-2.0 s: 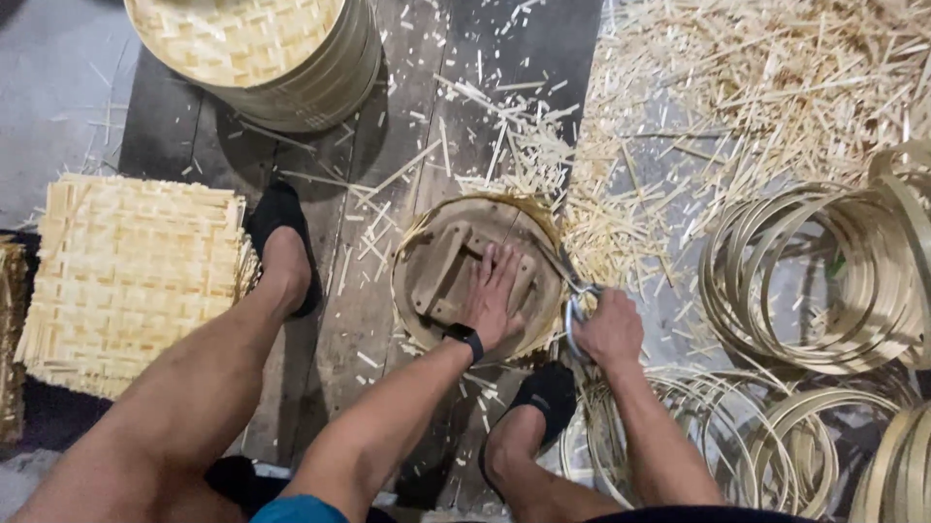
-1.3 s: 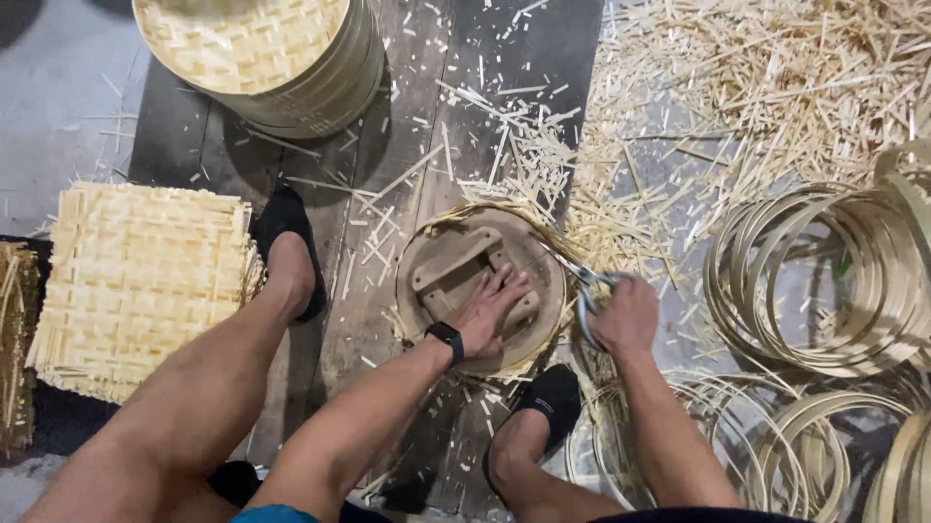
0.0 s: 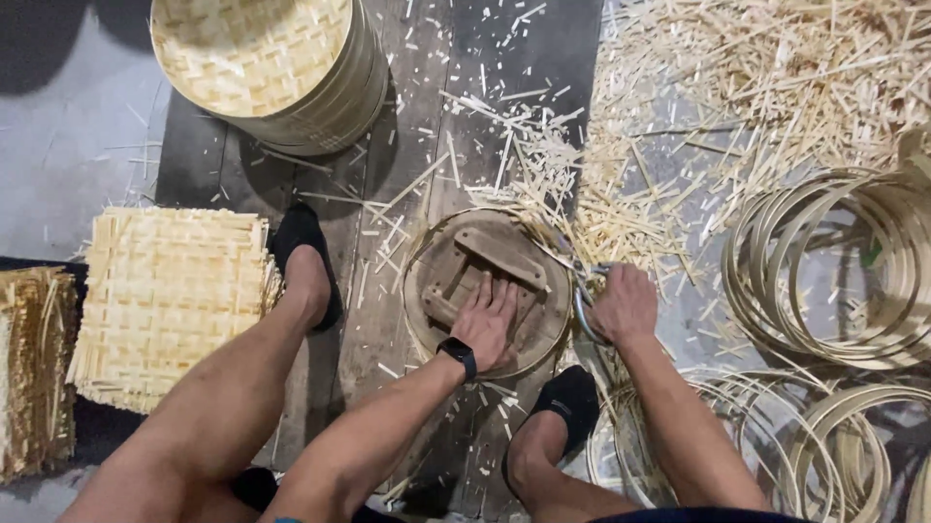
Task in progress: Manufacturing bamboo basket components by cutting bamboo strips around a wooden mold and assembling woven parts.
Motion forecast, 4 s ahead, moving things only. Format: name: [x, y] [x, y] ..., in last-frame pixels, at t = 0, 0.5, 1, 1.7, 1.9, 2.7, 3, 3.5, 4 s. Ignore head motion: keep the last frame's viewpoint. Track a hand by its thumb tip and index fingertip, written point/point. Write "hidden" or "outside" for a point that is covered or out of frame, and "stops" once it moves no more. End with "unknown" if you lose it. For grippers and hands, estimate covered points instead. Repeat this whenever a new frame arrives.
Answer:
metal scissors: [579, 276] [582, 275] [596, 285] [582, 276] [591, 286] [573, 272] [576, 276] [577, 269] [589, 282]
left hand: [516, 348]/[509, 281] [490, 337]/[510, 292] [469, 330]/[510, 306] [517, 340]/[527, 265] [502, 354]/[529, 278] [546, 326]/[500, 271] [534, 351]/[508, 285] [504, 341]/[511, 295] [469, 351]/[507, 313]
right hand: [594, 289]/[614, 278] [595, 289]/[614, 280] [603, 298]/[617, 288] [584, 289]/[614, 275] [607, 301]/[621, 296] [578, 292]/[607, 277] [583, 293]/[608, 279] [588, 289]/[614, 276] [600, 291]/[616, 283]

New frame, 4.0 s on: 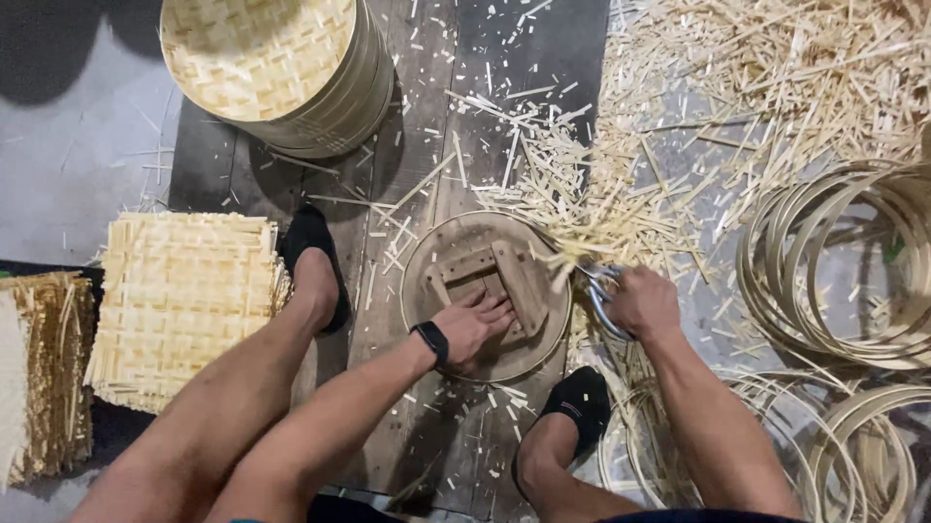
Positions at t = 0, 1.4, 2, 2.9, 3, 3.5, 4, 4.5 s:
metal scissors: [595, 280] [642, 303] stops
round wooden mold: [486, 296] [494, 313] [494, 313] [486, 310] [494, 304] [498, 289] [489, 299] [559, 386]
round woven bamboo tray: [486, 296] [495, 310] [495, 310] [487, 309] [496, 303] [500, 287] [485, 265] [423, 252]
left hand: [474, 349]/[512, 312] [547, 243]/[538, 238] [521, 226]/[517, 222] [415, 315]/[410, 310] [425, 320]/[420, 314] [462, 353]/[457, 347] [459, 313]/[433, 292] [384, 223]/[395, 216]
right hand: [606, 289]/[622, 281] [592, 323]/[603, 312] [595, 322]/[590, 322] [553, 358]/[559, 346] [564, 349]/[575, 331] [568, 335]/[568, 338] [539, 292]/[540, 262] [624, 327]/[589, 301]

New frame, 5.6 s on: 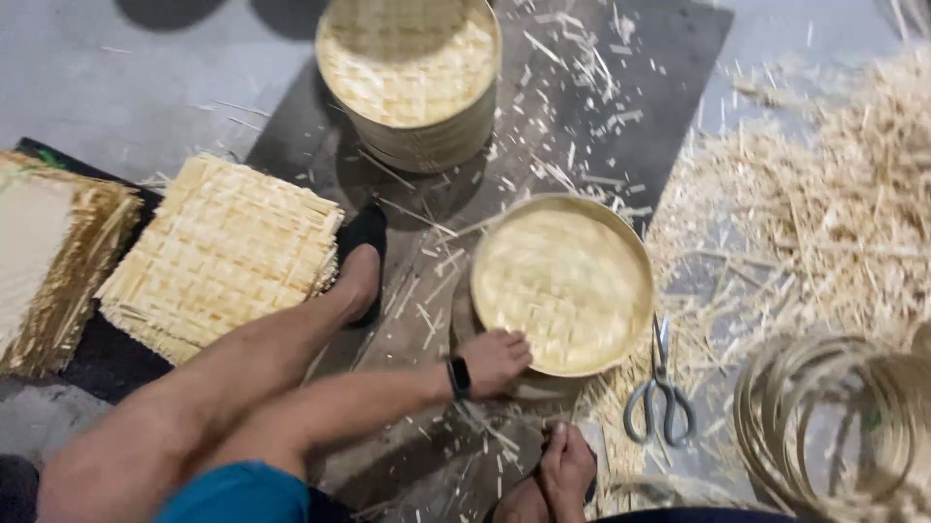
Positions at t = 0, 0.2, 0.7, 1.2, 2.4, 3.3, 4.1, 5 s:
round woven bamboo tray: [561, 285] [539, 147] [413, 48] [431, 70] stops
square woven bamboo mat: [221, 254] [221, 254] [221, 254] [221, 254] [214, 252] [568, 327] [601, 348] [532, 314]
left hand: [513, 367]/[527, 348] [457, 215]/[453, 218] [382, 135]/[407, 123] [381, 151]/[395, 128] [116, 252]/[120, 259] [499, 312]/[474, 286] [563, 403]/[564, 401] [469, 287]/[451, 272]

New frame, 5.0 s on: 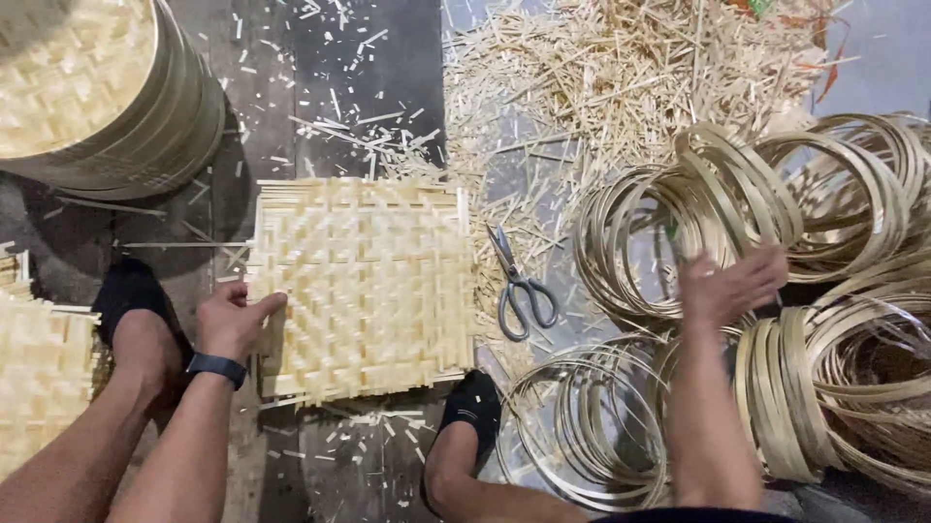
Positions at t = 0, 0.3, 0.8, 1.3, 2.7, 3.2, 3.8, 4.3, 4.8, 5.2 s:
square woven bamboo mat: [364, 288] [366, 289] [366, 297] [369, 289] [377, 278] [377, 278] [377, 278] [377, 278] [377, 278] [383, 272]
thin bamboo hoop: hidden hidden hidden [737, 260] [432, 359] [385, 258] [386, 280] [387, 267] [392, 284] [392, 286]
left hand: [280, 298]/[254, 293] [282, 300]/[248, 293] [282, 307]/[247, 302] [293, 300]/[255, 285] [352, 255]/[333, 287] [267, 267]/[274, 251] [293, 294]/[289, 282] [294, 293]/[284, 287] [299, 294]/[293, 288] [380, 218]/[372, 191]
right hand: [710, 253]/[784, 247] [761, 225]/[828, 207] [691, 292]/[690, 304] [696, 328]/[702, 325] [502, 260]/[490, 254] [478, 251]/[483, 241] [468, 266]/[474, 257] [467, 263]/[475, 257] [468, 271]/[472, 268] [347, 382]/[349, 327]

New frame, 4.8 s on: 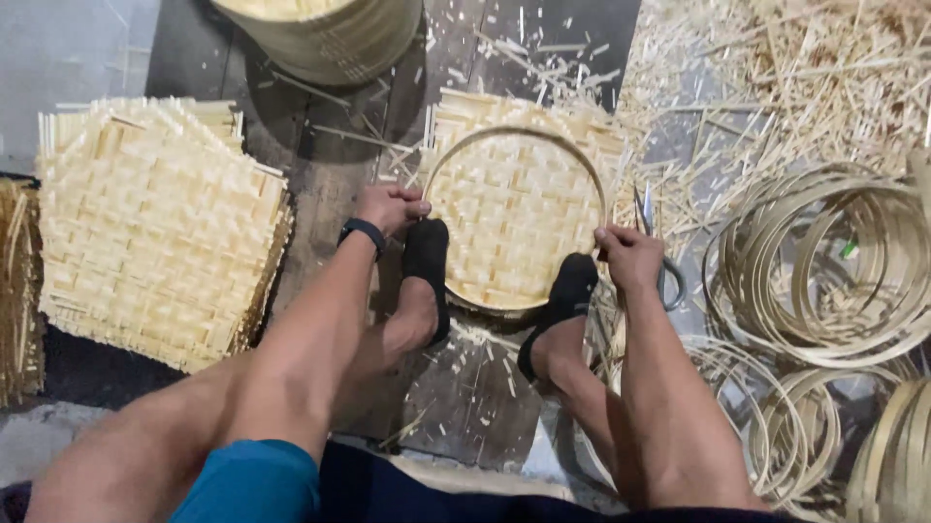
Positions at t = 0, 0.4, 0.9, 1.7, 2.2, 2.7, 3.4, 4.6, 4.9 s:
metal scissors: [655, 256] [655, 256] [655, 256] [655, 256] [655, 256] [655, 256] [655, 256] [602, 275] [606, 275]
square woven bamboo mat: [518, 206] [525, 206] [523, 213] [509, 228] [508, 175] [496, 230] [506, 259] [495, 261] [491, 260]
thin bamboo hoop: [515, 219] [523, 224] [516, 222] [508, 231] [508, 177] [496, 232] [507, 259] [494, 262] [490, 261]
left hand: [426, 202]/[421, 195] [536, 149]/[535, 117] [538, 129]/[528, 133] [479, 124]/[463, 146] [392, 131]/[393, 139] [408, 175]/[423, 189] [440, 195]/[439, 199] [548, 288]/[535, 228] [539, 299]/[537, 232]
right hand: [600, 230]/[604, 228] [454, 301]/[472, 251] [555, 134]/[555, 120] [589, 164]/[582, 192] [736, 132]/[705, 164] [593, 237]/[584, 257] [617, 278]/[599, 278] [593, 296]/[620, 287] [608, 295]/[626, 286]

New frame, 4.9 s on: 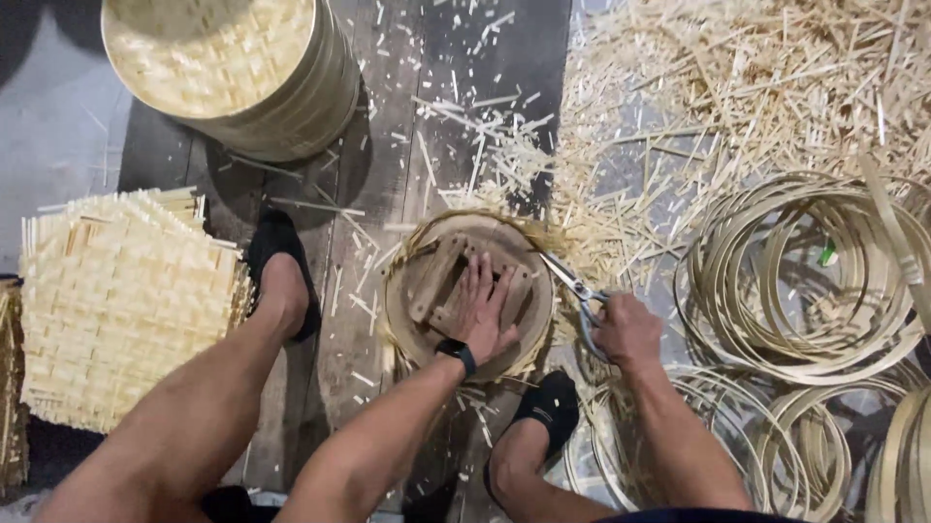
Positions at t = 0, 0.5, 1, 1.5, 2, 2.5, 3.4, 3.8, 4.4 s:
metal scissors: [583, 298] [584, 294] [569, 292] [561, 285] [559, 275] [559, 281] [550, 276] [550, 279] [558, 290]
round wooden mold: [468, 295] [466, 294] [462, 303] [466, 300] [467, 295] [465, 302] [461, 307] stops
square woven bamboo mat: [468, 293] [466, 292] [462, 302] [466, 299] [467, 294] [464, 300] [461, 306] stops
thin bamboo hoop: [468, 295] [466, 294] [462, 303] [466, 300] [467, 295] [464, 302] [461, 307] stops
left hand: [515, 328]/[504, 263] [495, 347]/[516, 288] [534, 306]/[477, 274] [518, 349]/[491, 288] [500, 363]/[496, 295] [480, 375]/[494, 308] [510, 328]/[473, 267] [492, 348]/[488, 275] [468, 369]/[496, 300]
right hand: [591, 318]/[610, 307] [596, 309]/[614, 306] [566, 306]/[598, 290] [561, 298]/[593, 285] [560, 291]/[595, 283] [569, 296]/[596, 286] [563, 291]/[584, 277] [556, 292]/[582, 277] [571, 302]/[591, 297]

